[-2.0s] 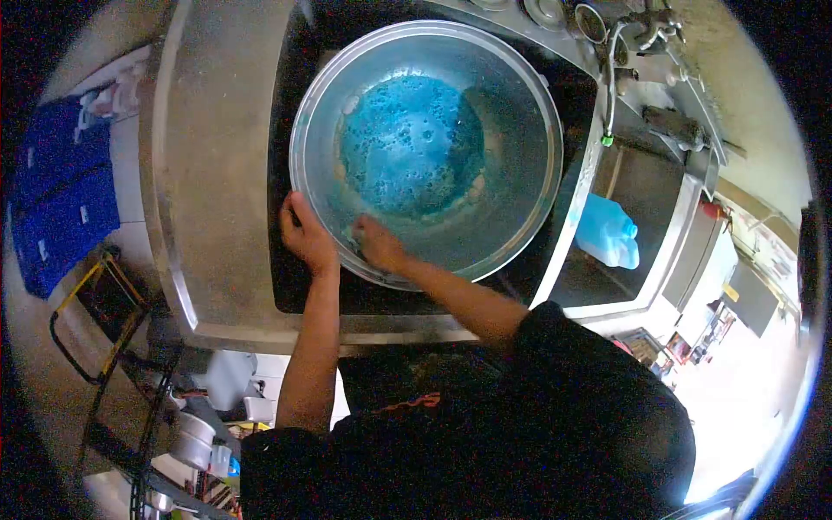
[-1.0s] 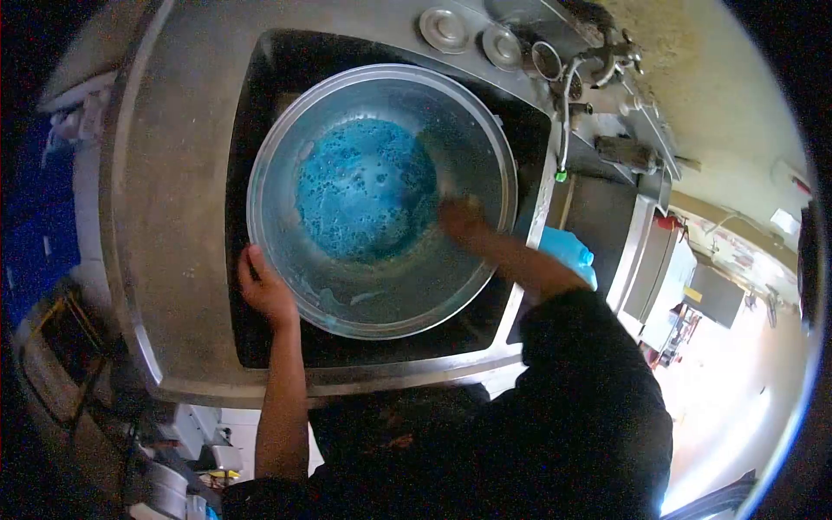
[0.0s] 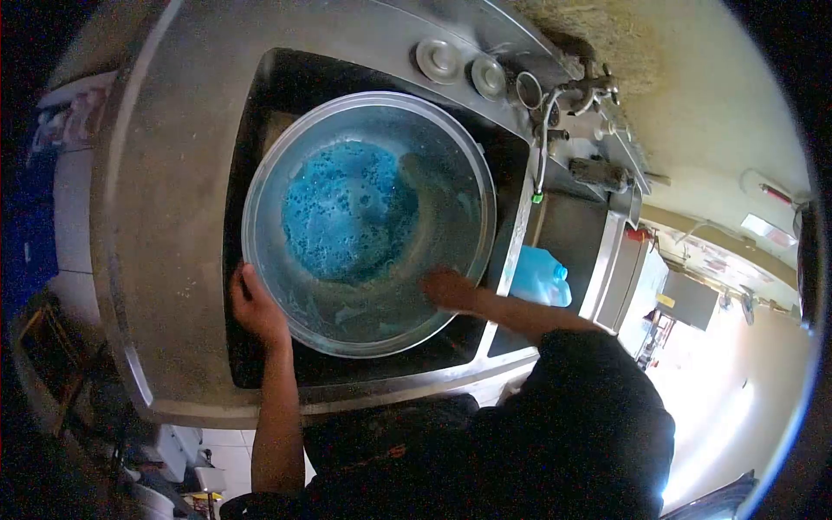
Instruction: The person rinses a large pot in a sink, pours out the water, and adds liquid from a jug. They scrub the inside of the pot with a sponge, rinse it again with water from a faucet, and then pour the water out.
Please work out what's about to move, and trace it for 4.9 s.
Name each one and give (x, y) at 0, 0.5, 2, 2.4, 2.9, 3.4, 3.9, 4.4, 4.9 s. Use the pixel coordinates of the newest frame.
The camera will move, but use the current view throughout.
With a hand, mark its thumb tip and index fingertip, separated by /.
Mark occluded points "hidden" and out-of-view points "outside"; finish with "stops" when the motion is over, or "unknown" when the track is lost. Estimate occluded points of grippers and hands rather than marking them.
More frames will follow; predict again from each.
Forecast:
green sponge: (430, 279) (429, 208) (425, 131) (444, 146) (429, 219) (415, 189) (383, 217) (355, 191) (386, 206)
right hand: (440, 270)/(435, 260) (421, 178)/(421, 170) (432, 164)/(427, 158) (440, 177)/(431, 167) (426, 194)/(428, 188) (401, 194)/(410, 183) (376, 210)/(379, 196) (347, 200)/(347, 193) (379, 210)/(377, 195)

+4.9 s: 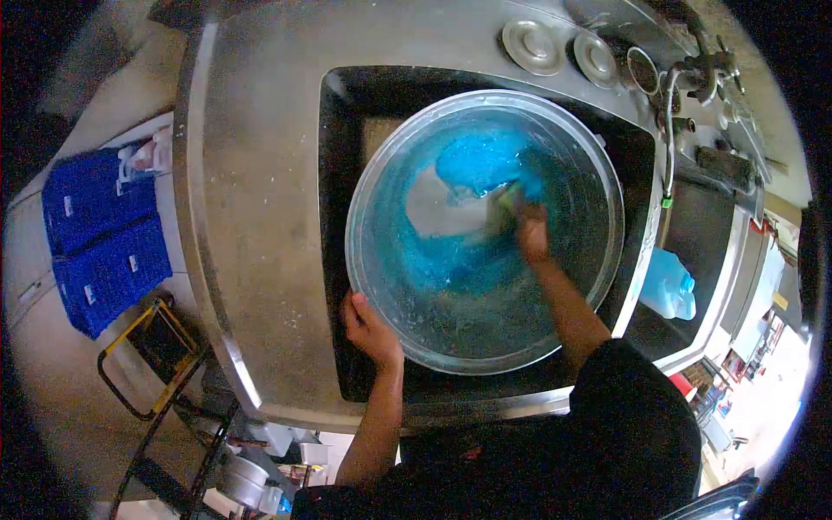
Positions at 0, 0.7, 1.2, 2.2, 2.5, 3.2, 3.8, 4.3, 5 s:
green sponge: (507, 208) (401, 252) (405, 168) (555, 210) (535, 267) (449, 297) (505, 267) (532, 217) (398, 219)
right hand: (500, 213)/(497, 196) (407, 255)/(405, 238) (413, 168)/(408, 161) (552, 240)/(553, 233) (538, 268)/(536, 260) (464, 296)/(461, 289) (503, 263)/(504, 251) (506, 214)/(515, 201) (417, 227)/(416, 222)

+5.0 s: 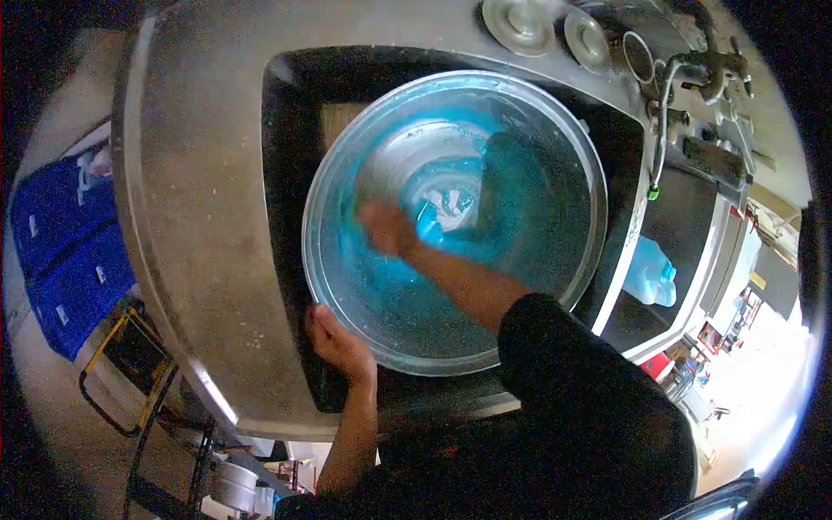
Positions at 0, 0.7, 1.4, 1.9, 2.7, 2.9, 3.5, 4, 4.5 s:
green sponge: (361, 212) (448, 256) (463, 173) (493, 162) (406, 206) (493, 209) (477, 153) (349, 219) (451, 99)
right hand: (382, 219)/(381, 215) (454, 249)/(452, 244) (457, 188)/(458, 178) (495, 173)/(491, 161) (422, 216)/(419, 200) (479, 207)/(487, 195) (483, 154)/(483, 149) (350, 228)/(355, 211) (412, 82)/(419, 73)

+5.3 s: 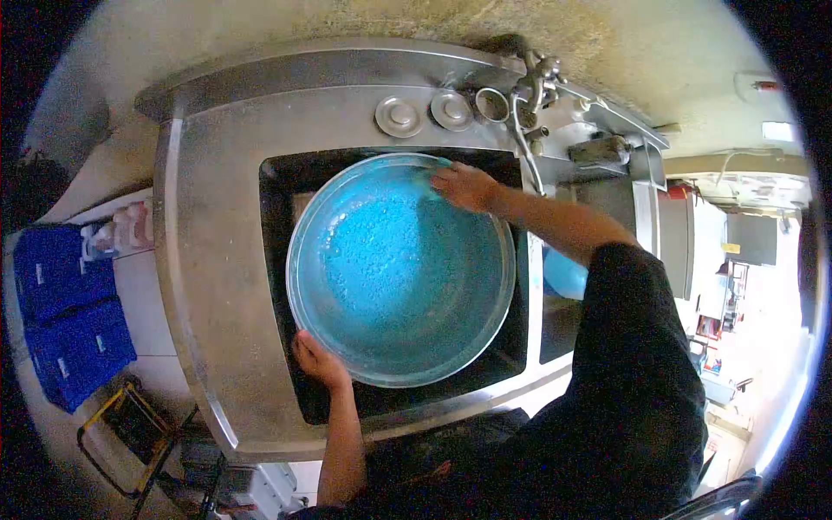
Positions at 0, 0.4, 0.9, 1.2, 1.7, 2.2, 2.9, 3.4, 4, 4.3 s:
green sponge: (437, 179) (389, 362) (615, 222) (654, 165) (654, 165) (654, 165) hidden hidden hidden hidden
flexible faucet hose with green nozzle: (524, 146) (524, 146) (524, 146) (524, 146) (525, 153) (480, 150) (494, 147) (515, 152) (493, 144) (492, 144)
left hand: (303, 337)/(308, 333) (303, 333)/(304, 326) (595, 202)/(596, 164) (583, 139)/(585, 100) (559, 147)/(551, 112) (436, 222)/(437, 225) (487, 202)/(487, 183) (511, 217)/(511, 197) (481, 205)/(483, 188) (478, 205)/(478, 189)
right hand: (446, 197)/(434, 187) (400, 376)/(394, 363) (636, 232)/(626, 221) (664, 188)/(655, 178) (540, 187)/(540, 171) (458, 197)/(460, 192) (469, 206)/(454, 196) (444, 204)/(431, 202) (427, 208)/(415, 206) (426, 213)/(415, 211)

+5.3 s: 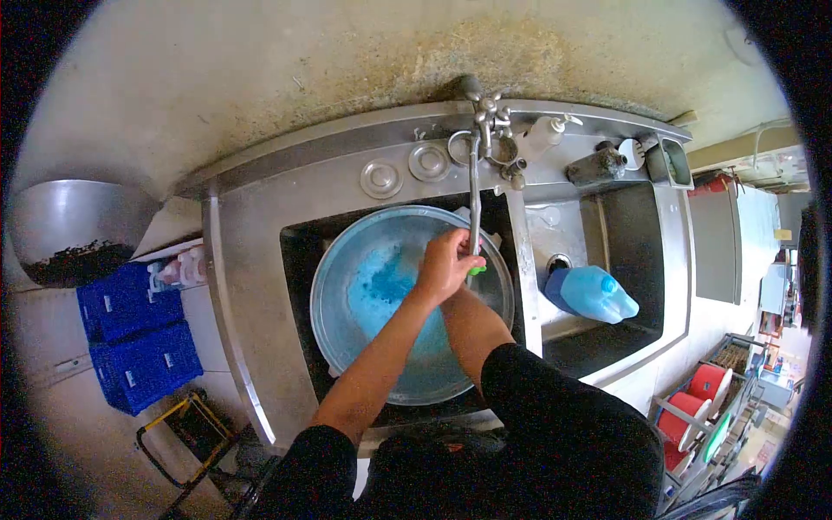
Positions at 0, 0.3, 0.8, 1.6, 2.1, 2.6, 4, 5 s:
flexible faucet hose with green nozzle: (474, 195) (458, 188) (484, 192) (475, 187) (457, 183) (429, 180) (444, 200) (473, 201)
left hand: (481, 261)/(476, 243) (442, 244)/(438, 231) (483, 272)/(472, 277) (428, 222)/(425, 220) (338, 235)/(331, 229) (328, 262)/(334, 230) (392, 402)/(387, 371) (515, 310)/(503, 303)
right hand: (440, 245)/(427, 246) (439, 233)/(428, 233) (485, 242)/(491, 241) (446, 224)/(448, 219) (403, 216)/(409, 213) (382, 221)/(387, 216) (424, 255)/(429, 250) (479, 253)/(484, 244)

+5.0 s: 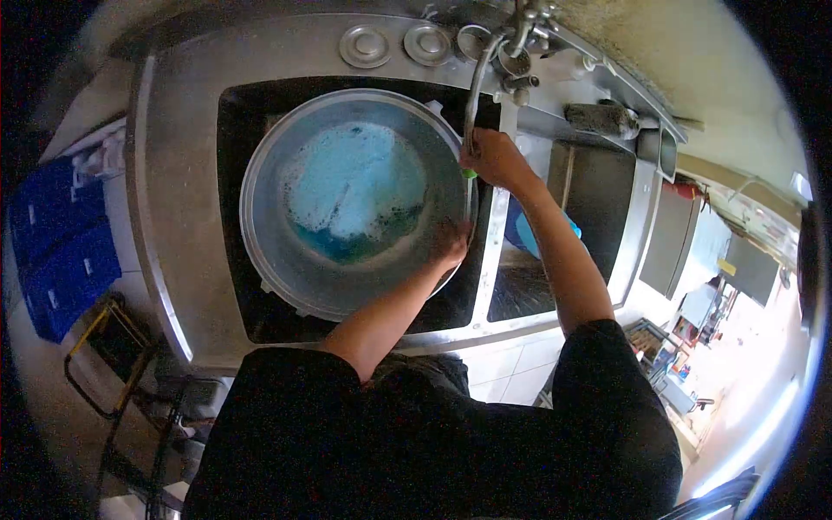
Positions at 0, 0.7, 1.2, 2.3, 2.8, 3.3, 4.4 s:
flexible faucet hose with green nozzle: (473, 99) (476, 90) (479, 87) (476, 87) (491, 89) (466, 83) (461, 77)
left hand: (468, 230)/(455, 219) (429, 154)/(427, 144) (472, 139)/(476, 118) (470, 139)/(470, 120) (485, 143)/(486, 120) (430, 146)/(429, 129) (276, 223)/(271, 204)
right hand: (464, 157)/(471, 149) (454, 149)/(458, 145) (467, 246)/(458, 215) (423, 135)/(415, 135) (424, 118)/(409, 113) (443, 134)/(443, 124) (407, 114)/(416, 107)

